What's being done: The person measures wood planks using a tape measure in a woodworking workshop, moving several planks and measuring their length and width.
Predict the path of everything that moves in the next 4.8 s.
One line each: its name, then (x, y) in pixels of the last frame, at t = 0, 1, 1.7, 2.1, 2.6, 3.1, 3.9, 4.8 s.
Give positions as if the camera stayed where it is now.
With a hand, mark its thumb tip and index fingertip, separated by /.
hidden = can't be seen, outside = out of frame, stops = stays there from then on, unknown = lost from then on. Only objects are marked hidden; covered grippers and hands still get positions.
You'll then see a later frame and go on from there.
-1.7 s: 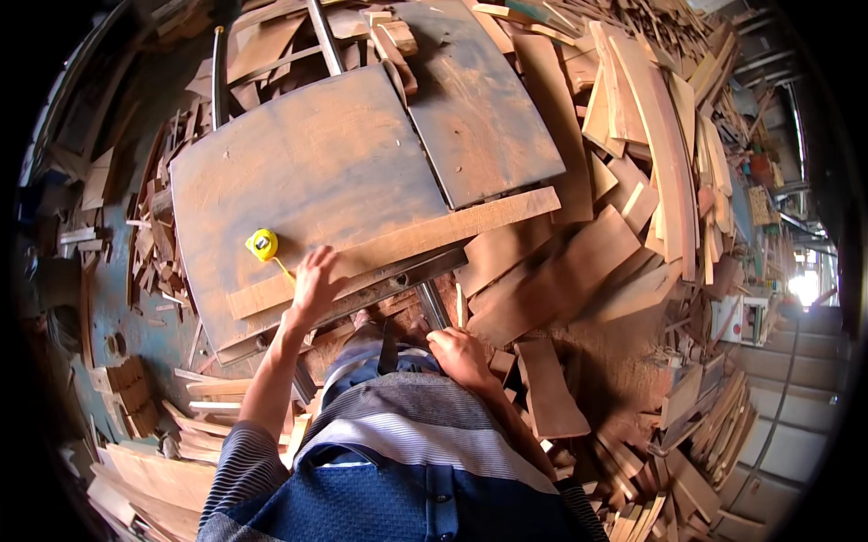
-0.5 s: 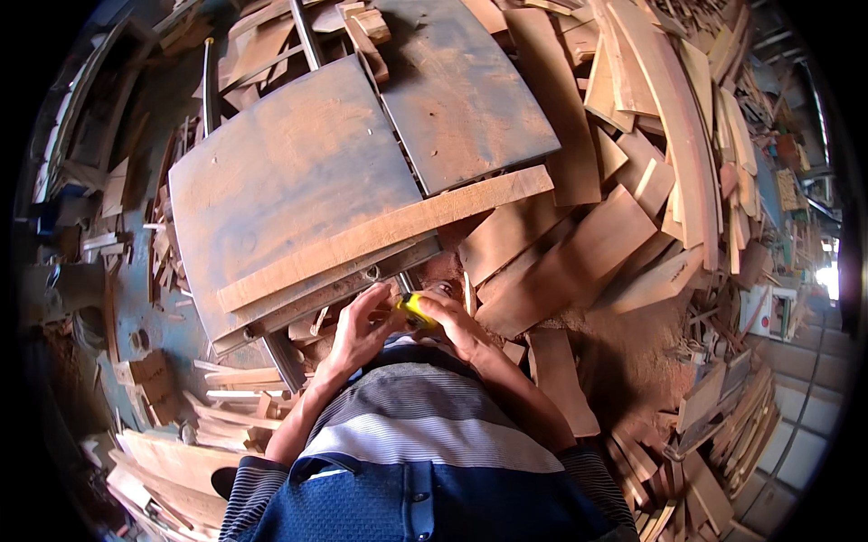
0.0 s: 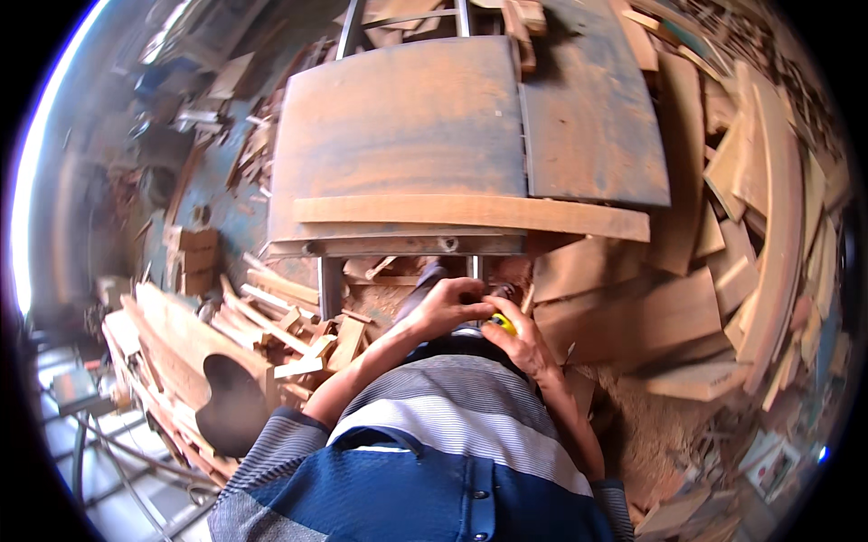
yellow tape measure: (500, 322) (563, 345) (588, 330) (589, 334) (590, 335) (590, 333) (582, 344) (641, 270)
left hand: (492, 308)/(483, 304) (428, 242)/(424, 221) (421, 226)/(412, 206) (421, 226)/(411, 203) (421, 226)/(411, 205) (419, 226)/(412, 204) (431, 229)/(421, 204) (332, 210)/(338, 213)
right hand: (487, 329)/(490, 298) (565, 336)/(570, 328) (580, 325)/(587, 322) (579, 326)/(589, 323) (581, 328)/(591, 324) (579, 327)/(592, 322) (590, 335)/(593, 326) (629, 273)/(635, 248)

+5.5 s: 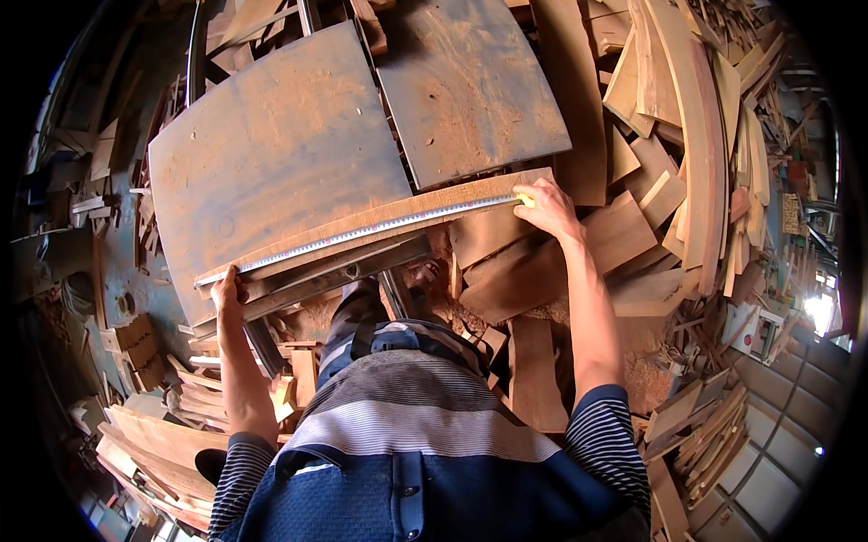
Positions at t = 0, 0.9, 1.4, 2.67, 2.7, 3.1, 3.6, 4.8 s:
yellow tape measure: (525, 201) (451, 308) hidden (486, 241) (483, 241) (473, 252) (400, 300) (473, 255)
long narrow wood plank: (376, 221) (376, 221) (379, 210) (323, 243) (322, 245) (310, 253) stops
left hand: (232, 264)/(234, 274) (378, 284)/(374, 290) (353, 245)/(359, 214) (323, 274)/(307, 245) (323, 274)/(307, 245) (317, 278)/(290, 249) (384, 295)/(391, 295) (210, 302)/(210, 304)
right hand: (520, 209)/(518, 188) (442, 317)/(456, 280) (470, 332)/(475, 330) (476, 221)/(490, 204) (475, 221)/(489, 204) (460, 238)/(476, 221) (384, 315)/(391, 276) (474, 265)/(463, 243)

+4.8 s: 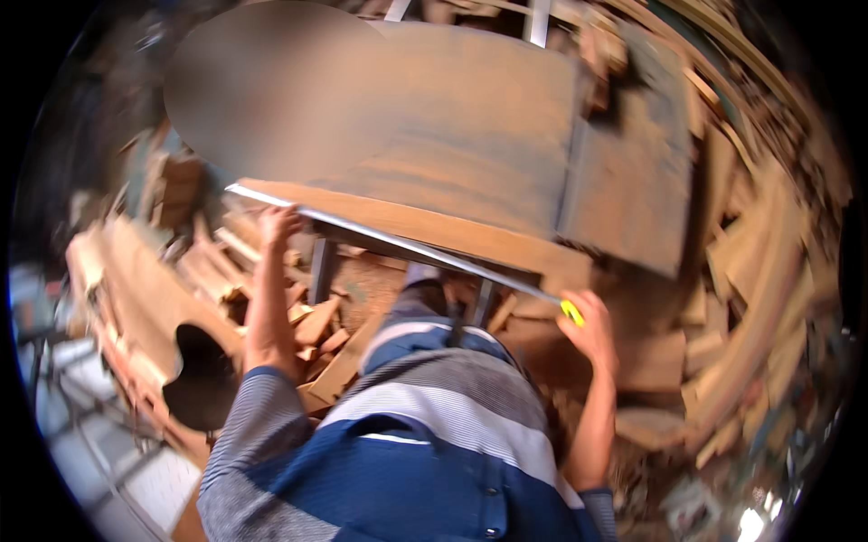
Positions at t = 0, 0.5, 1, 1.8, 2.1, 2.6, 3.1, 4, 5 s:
yellow tape measure: (572, 313) (571, 273) (566, 269) (563, 258) (565, 238) (494, 246) (493, 335) (498, 327) (495, 328)
long narrow wood plank: (411, 222) (421, 224) (431, 225) (436, 216) (435, 186) (454, 151) (443, 153) stops
sliding metal saw table top: (427, 135) (427, 135) (427, 135) (447, 115) (452, 96) (462, 70) (452, 74) (454, 73) (456, 68)
left hand: (296, 203)/(294, 205) (334, 223)/(320, 205) (375, 251)/(371, 229) (414, 236)/(425, 209) (422, 205)/(433, 178) (449, 189)/(471, 149) (475, 168)/(483, 149) (473, 165)/(477, 148) (475, 175)/(475, 143)
right hand: (568, 321)/(569, 299) (567, 281)/(566, 258) (563, 276)/(562, 257) (560, 265)/(561, 246) (564, 246)/(566, 230) (487, 248)/(491, 236) (482, 338)/(487, 320) (487, 328)/(494, 313) (482, 331)/(489, 313)

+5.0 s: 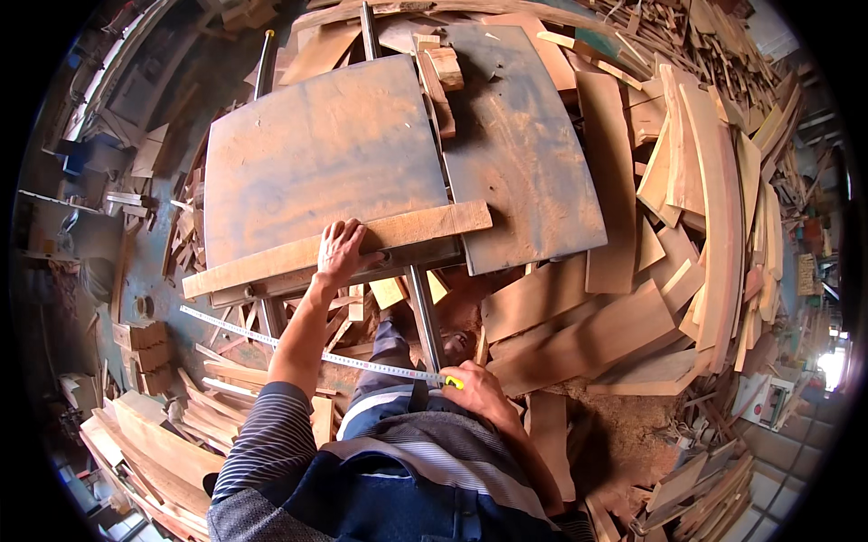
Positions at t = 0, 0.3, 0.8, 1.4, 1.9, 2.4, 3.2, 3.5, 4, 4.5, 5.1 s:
yellow tape measure: (453, 382) (457, 387) (448, 400) (453, 409) (490, 412) (478, 391) (324, 413) (304, 419) (280, 407) (298, 386) (385, 434)
long narrow wood plank: (339, 244) (330, 210) (323, 173) (312, 170) (319, 239) (301, 301) (292, 297) (304, 297) (317, 309) (411, 372) (556, 464)
sliding metal saw table top: (325, 159) (319, 136) (316, 112) (319, 106) (321, 156) (319, 200) stops
left hand: (377, 255)/(364, 227) (371, 221)/(358, 194) (366, 178)/(354, 155) (368, 173)/(354, 155) (380, 244)/(362, 215) (386, 371)/(382, 367) (290, 395)/(303, 397) (273, 395)/(282, 398) (248, 381)/(258, 382) (261, 345)/(286, 358) (408, 397)/(407, 405)
right hand: (442, 390)/(442, 371) (446, 397)/(449, 380) (438, 407)/(439, 392) (445, 419)/(443, 399) (482, 420)/(478, 395) (473, 402)/(467, 383) (374, 296)/(367, 256) (374, 296)/(369, 264) (353, 301)/(356, 287) (455, 392)/(470, 381) (506, 481)/(505, 477)

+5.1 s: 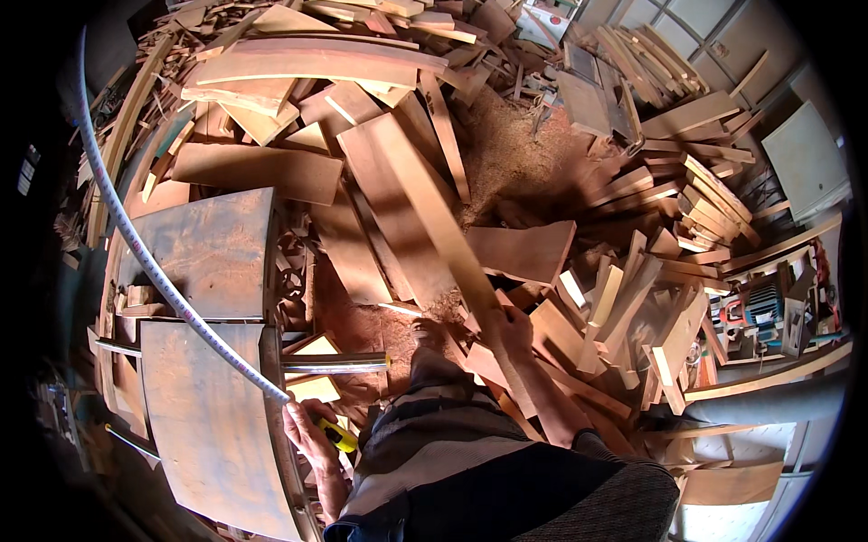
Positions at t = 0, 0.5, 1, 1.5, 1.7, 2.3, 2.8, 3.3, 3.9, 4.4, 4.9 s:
yellow tape measure: (338, 435) (371, 389) (383, 354) (375, 357) (382, 354) (371, 365) (367, 364) (364, 385) (409, 339) (422, 319) (449, 260)
long narrow wood plank: (458, 257) (512, 286) (518, 300) (585, 325) (614, 336) (655, 312) (630, 336) (630, 336) hidden hidden hidden
left hand: (290, 405)/(314, 407) (331, 350)/(352, 359) (356, 303)/(369, 322) (366, 303)/(375, 323) (372, 296)/(379, 316) (351, 310)/(360, 331) (337, 315)/(356, 328) (297, 344)/(318, 347) (284, 360)/(293, 351) (329, 329)/(344, 322) (408, 255)/(409, 262)
right hand: (494, 310)/(497, 309) (536, 322)/(542, 329) (521, 328)/(521, 337) (575, 353)/(569, 354) (606, 360)/(600, 365) (597, 355)/(602, 354) (384, 306)/(372, 307) (340, 369)/(323, 356) (380, 346)/(378, 354) (388, 328)/(392, 337) (425, 245)/(418, 259)

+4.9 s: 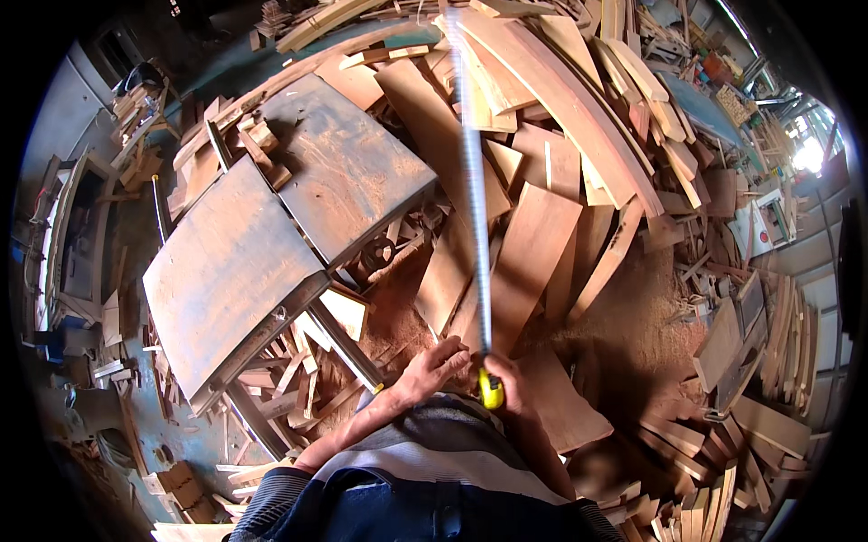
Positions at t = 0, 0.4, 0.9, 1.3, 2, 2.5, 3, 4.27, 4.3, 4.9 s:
yellow tape measure: (491, 389) (532, 390) (519, 344) (503, 325) (476, 311) (485, 301) (509, 332) (511, 396) (509, 397) (325, 377)
wide wood plank: (441, 135) (441, 135) (441, 135) (441, 135) (441, 146) (441, 128) (448, 142) (289, 332) (288, 338) (265, 355)
left hand: (468, 358)/(465, 357) (442, 344)/(437, 341) (446, 280)/(441, 280) (471, 191)/(463, 194) (433, 155)/(425, 172) (444, 131)/(443, 135) (444, 143)/(442, 145) (268, 351)/(270, 336) (268, 359)/(269, 343) (280, 368)/(289, 359)
right hand: (488, 360)/(473, 362) (544, 363)/(528, 361) (531, 318)/(521, 319) (521, 299)/(509, 308) (496, 294)/(483, 304) (507, 283)/(494, 293) (525, 312)/(510, 321) (509, 362)/(501, 369) (503, 368)/(496, 374) (300, 363)/(311, 369)

